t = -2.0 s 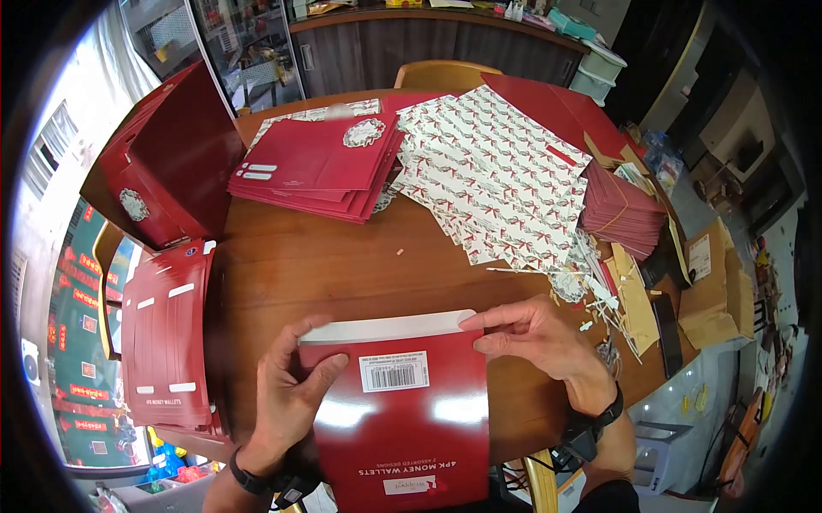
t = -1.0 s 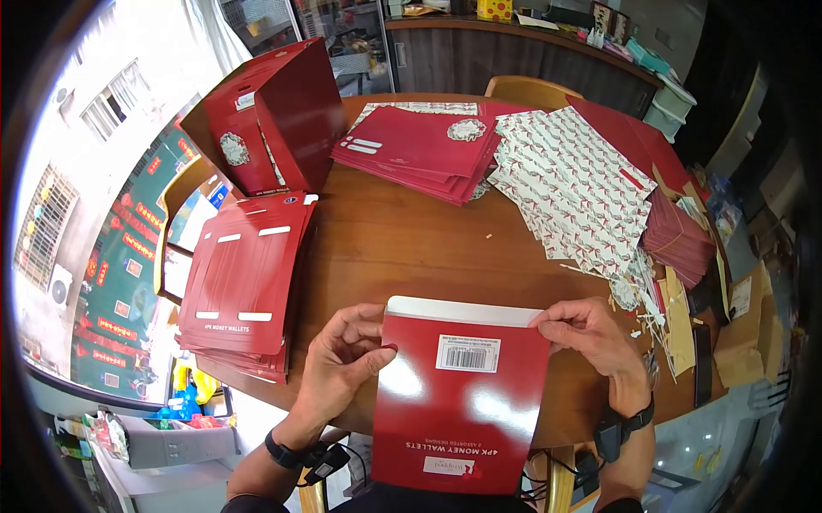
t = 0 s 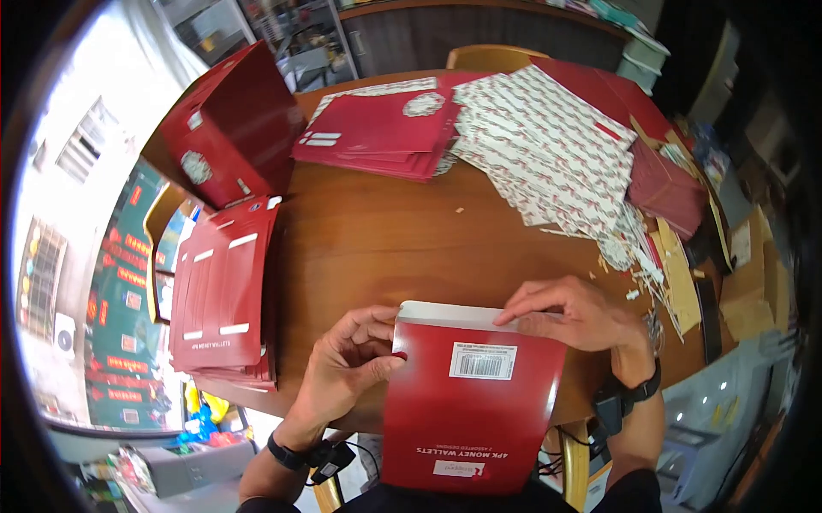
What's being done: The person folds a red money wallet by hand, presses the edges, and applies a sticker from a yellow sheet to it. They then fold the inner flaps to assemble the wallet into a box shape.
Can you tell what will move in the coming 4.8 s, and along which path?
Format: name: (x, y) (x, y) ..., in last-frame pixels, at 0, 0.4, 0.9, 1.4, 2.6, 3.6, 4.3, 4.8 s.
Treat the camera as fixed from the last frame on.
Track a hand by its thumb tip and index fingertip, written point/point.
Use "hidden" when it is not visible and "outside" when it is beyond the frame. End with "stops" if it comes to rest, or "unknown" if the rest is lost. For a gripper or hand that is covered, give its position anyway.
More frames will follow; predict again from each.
red money wallet package with barcode: (471, 401) (515, 419) (524, 429) (466, 419) (436, 447) (444, 453) (449, 454) (453, 455)
left hand: (400, 364)/(395, 312) (443, 380)/(444, 323) (460, 388)/(463, 335) (396, 367)/(398, 332) (354, 381)/(358, 376) (361, 384)/(363, 370) (377, 373)/(385, 369) (432, 373)/(433, 368)
right hand: (517, 326)/(501, 318) (519, 336)/(487, 326) (519, 348)/(482, 341) (532, 313)/(508, 299) (521, 372)/(511, 366) (515, 369)/(504, 362) (484, 374)/(484, 363) (489, 375)/(485, 366)

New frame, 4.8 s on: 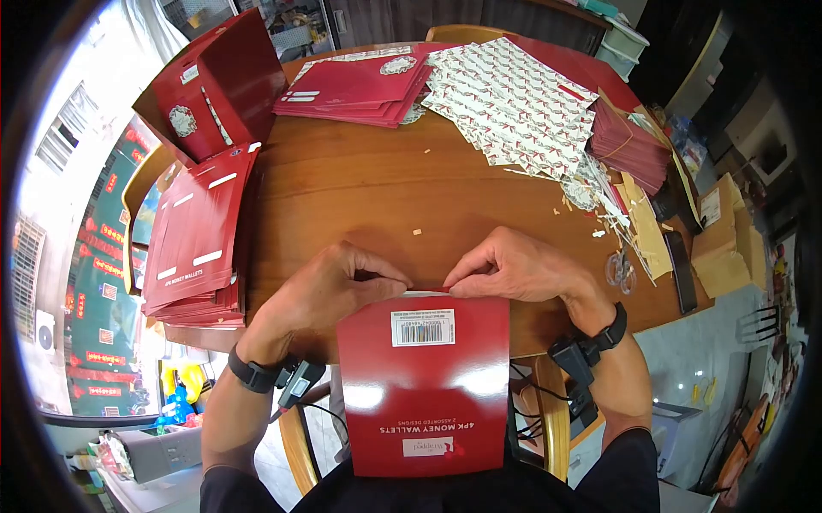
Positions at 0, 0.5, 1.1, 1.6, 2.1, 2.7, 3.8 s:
red money wallet package with barcode: (425, 383) (431, 383) (439, 386) (442, 385) (444, 388) (437, 390) (439, 402)
left hand: (400, 289)/(401, 289) (407, 299)/(415, 290) (409, 320)/(422, 300) (421, 319)/(419, 300) (412, 316)/(414, 310) (360, 343)/(364, 289) (366, 342)/(362, 316)
right hand: (457, 292)/(454, 289) (449, 288)/(448, 287) (450, 294)/(450, 292) (453, 298)/(454, 295) (454, 307)/(456, 304) (444, 305)/(456, 303) (412, 321)/(398, 313)

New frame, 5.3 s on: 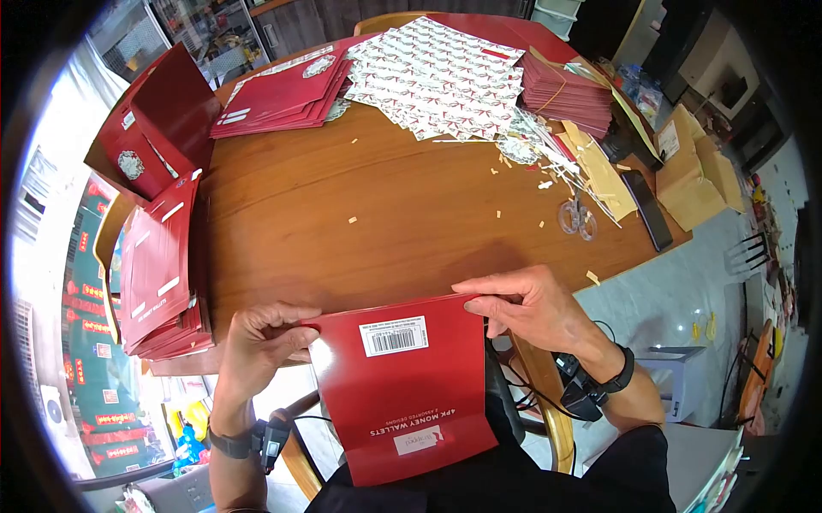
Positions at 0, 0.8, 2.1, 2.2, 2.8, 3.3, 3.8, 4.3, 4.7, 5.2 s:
red money wallet package with barcode: (405, 387) (419, 392) (400, 315) (402, 305) (385, 315) (387, 315) (378, 306) (353, 286) (361, 287) (344, 319)
yellow sticker sheet: (631, 115) (631, 115) (631, 115) (631, 115) (620, 96) (553, 172) (513, 208) (505, 208) stops
left hand: (313, 332)/(316, 313) (370, 331)/(381, 313) (342, 231)/(353, 213) (338, 225)/(349, 209) (341, 238)/(353, 227) (342, 235)/(353, 223) (328, 232)/(338, 221) (293, 217)/(306, 202) (299, 218)/(312, 205) (303, 240)/(317, 223)
right hand: (470, 306)/(455, 288) (466, 313)/(452, 301) (471, 274)/(451, 271) (460, 273)/(444, 262) (628, 121)/(630, 117) (552, 242)/(546, 216) (501, 297)/(489, 268) (524, 299)/(523, 279) (567, 262)/(566, 249) (536, 262)/(530, 252)

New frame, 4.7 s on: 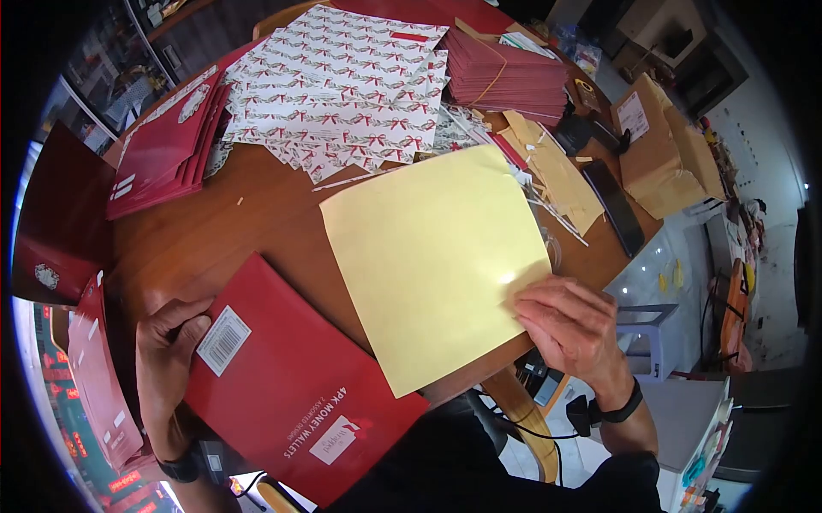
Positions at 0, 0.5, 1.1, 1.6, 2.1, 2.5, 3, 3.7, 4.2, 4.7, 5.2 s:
red money wallet package with barcode: (293, 378) (286, 420) (287, 395) (300, 390) (288, 367) (279, 355) (260, 422) stops
yellow sticker sheet: (437, 263) (433, 268) (432, 276) (440, 256) (440, 217) (391, 184) (350, 293) (191, 312) (182, 281) (130, 295) (92, 307)
left hand: (203, 322)/(211, 302) (215, 353)/(222, 329) (205, 335)/(211, 316) (211, 333)/(216, 315) (189, 314)/(192, 295) (180, 314)/(183, 304) (128, 380)/(167, 316) (139, 373)/(135, 332) (158, 406)/(140, 343) (130, 385)/(132, 338) (102, 380)/(113, 337)
right hand: (526, 317)/(525, 306) (488, 330)/(478, 323) (501, 325)/(502, 287) (518, 271)/(534, 234) (577, 208)/(568, 214) (542, 132)/(521, 139) (404, 174)/(399, 182) (239, 288)/(226, 236) (222, 176)/(230, 160) (164, 349)/(157, 270) (92, 385)/(86, 292)

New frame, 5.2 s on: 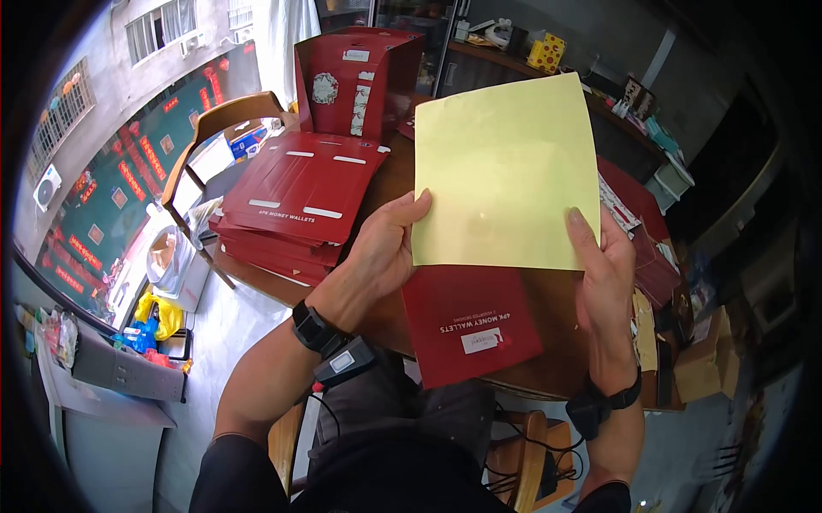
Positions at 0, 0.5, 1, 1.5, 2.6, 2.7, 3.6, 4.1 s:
red money wallet package with barcode: (467, 308) (467, 308) (467, 308) (467, 308) (467, 308) (467, 308) (454, 308) (463, 340)
yellow sticker sheet: (505, 177) (500, 180) (487, 194) (466, 191) (491, 208) (502, 218) (648, 360) (648, 360)
small clear round sticker: hidden hidden hidden (505, 262) (563, 279) (593, 289) (599, 332) (558, 321)
left hand: (425, 189)/(449, 190) (456, 222)/(469, 214) (476, 245)/(483, 231) (486, 278)/(485, 250) (504, 285)/(503, 259) (518, 283)/(517, 260) (460, 264)/(454, 226) (463, 303)/(476, 248)
right hand: (573, 209)/(559, 187) (572, 206)/(561, 186) (514, 265)/(518, 247) (510, 272)/(514, 262) (578, 279)/(564, 276) (601, 293)/(586, 291) (608, 336)/(599, 333) (566, 327)/(561, 322)

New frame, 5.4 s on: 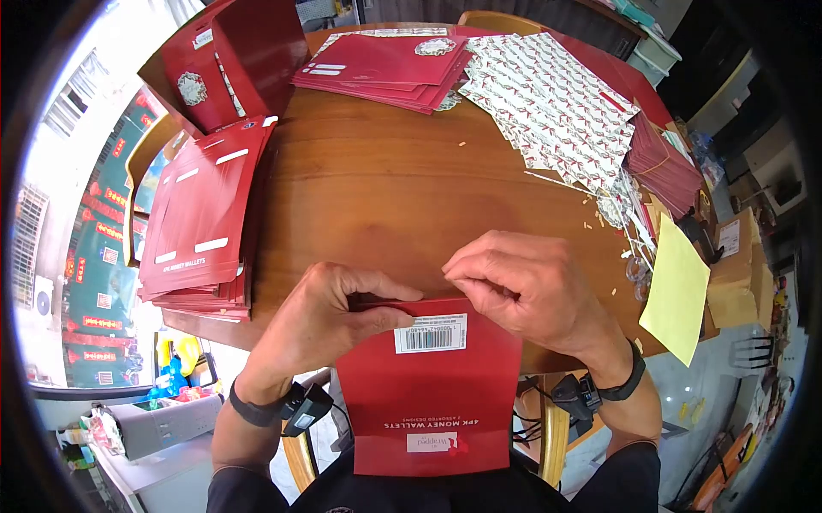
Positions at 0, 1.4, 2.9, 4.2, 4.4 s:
red money wallet package with barcode: (430, 382) (443, 397) (439, 395) (454, 376) (452, 379)
small clear round sticker: (447, 276) (455, 409) (443, 373) (418, 308) (415, 313)
left hand: (403, 324)/(408, 300) (415, 419)/(423, 421) (428, 382)/(428, 375) (415, 324)/(435, 302) (414, 334)/(439, 309)
right hand: (465, 282)/(461, 276) (500, 413)/(483, 420) (464, 378)/(473, 356) (502, 319)/(494, 287) (500, 315)/(491, 283)

